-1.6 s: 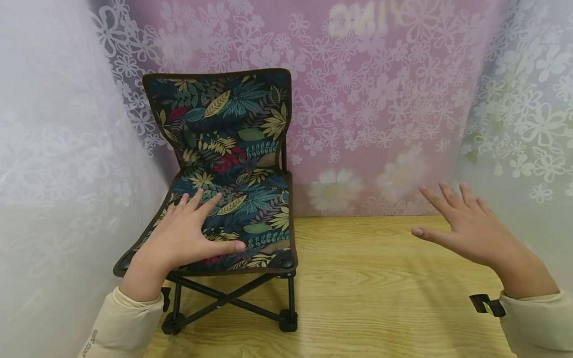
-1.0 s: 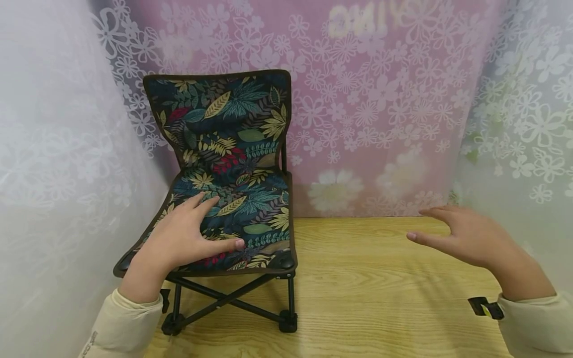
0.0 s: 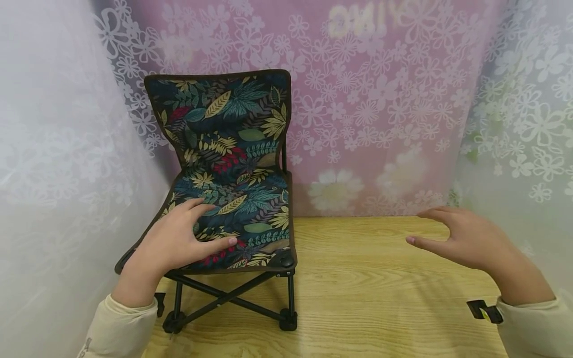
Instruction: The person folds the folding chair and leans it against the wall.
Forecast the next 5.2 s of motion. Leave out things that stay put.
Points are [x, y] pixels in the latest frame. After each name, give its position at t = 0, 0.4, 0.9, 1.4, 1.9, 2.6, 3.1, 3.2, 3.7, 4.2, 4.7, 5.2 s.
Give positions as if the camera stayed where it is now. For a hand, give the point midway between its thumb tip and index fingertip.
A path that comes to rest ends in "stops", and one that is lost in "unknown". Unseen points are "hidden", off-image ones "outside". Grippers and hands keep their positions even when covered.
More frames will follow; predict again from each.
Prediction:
left hand: [231, 222] [226, 223] [221, 226] [217, 228] [211, 230] [202, 234] [197, 236] [196, 237] [191, 239] [189, 242] [187, 245] [183, 250]
right hand: [417, 227] [414, 227] [411, 227] [409, 226] [405, 226] [391, 224] [383, 226] [382, 226] [376, 225] [364, 222] [356, 223] [348, 227]

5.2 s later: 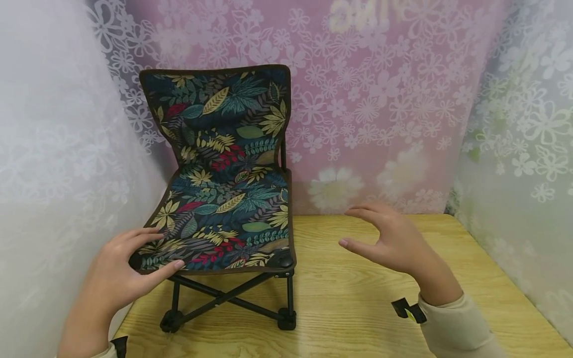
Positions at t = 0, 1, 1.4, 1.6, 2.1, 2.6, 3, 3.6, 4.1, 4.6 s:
left hand: [180, 250] [178, 254] [178, 257] [178, 258] [175, 259] stops
right hand: [348, 227] [324, 237] [314, 242] [308, 245] [291, 256] [277, 263] [270, 267] [265, 263] [260, 262] [260, 264]

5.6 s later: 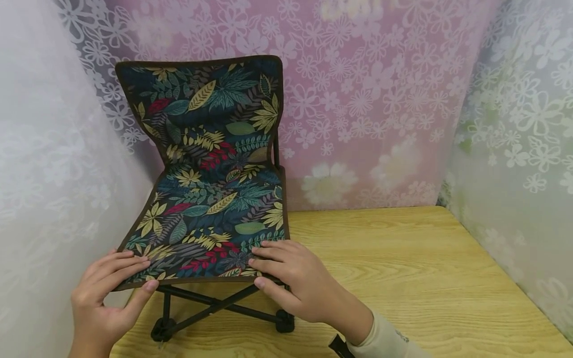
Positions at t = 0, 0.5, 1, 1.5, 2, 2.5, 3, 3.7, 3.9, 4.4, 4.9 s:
leaf-patterned folding chair: [218, 185] [217, 185] [217, 186] [216, 185] [211, 185] [209, 186] [205, 186] [202, 186] [201, 186] stops

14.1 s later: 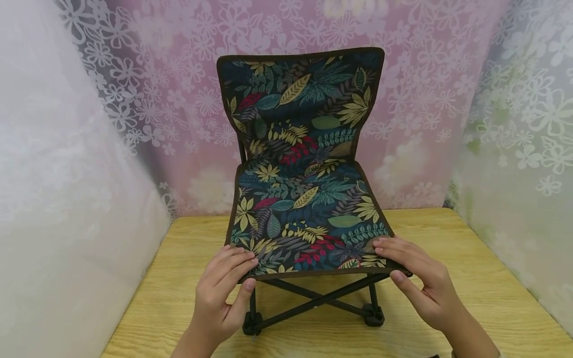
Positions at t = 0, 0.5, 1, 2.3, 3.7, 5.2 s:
right hand: [391, 258] [390, 257] [388, 256] [384, 258] [379, 255] [374, 252]

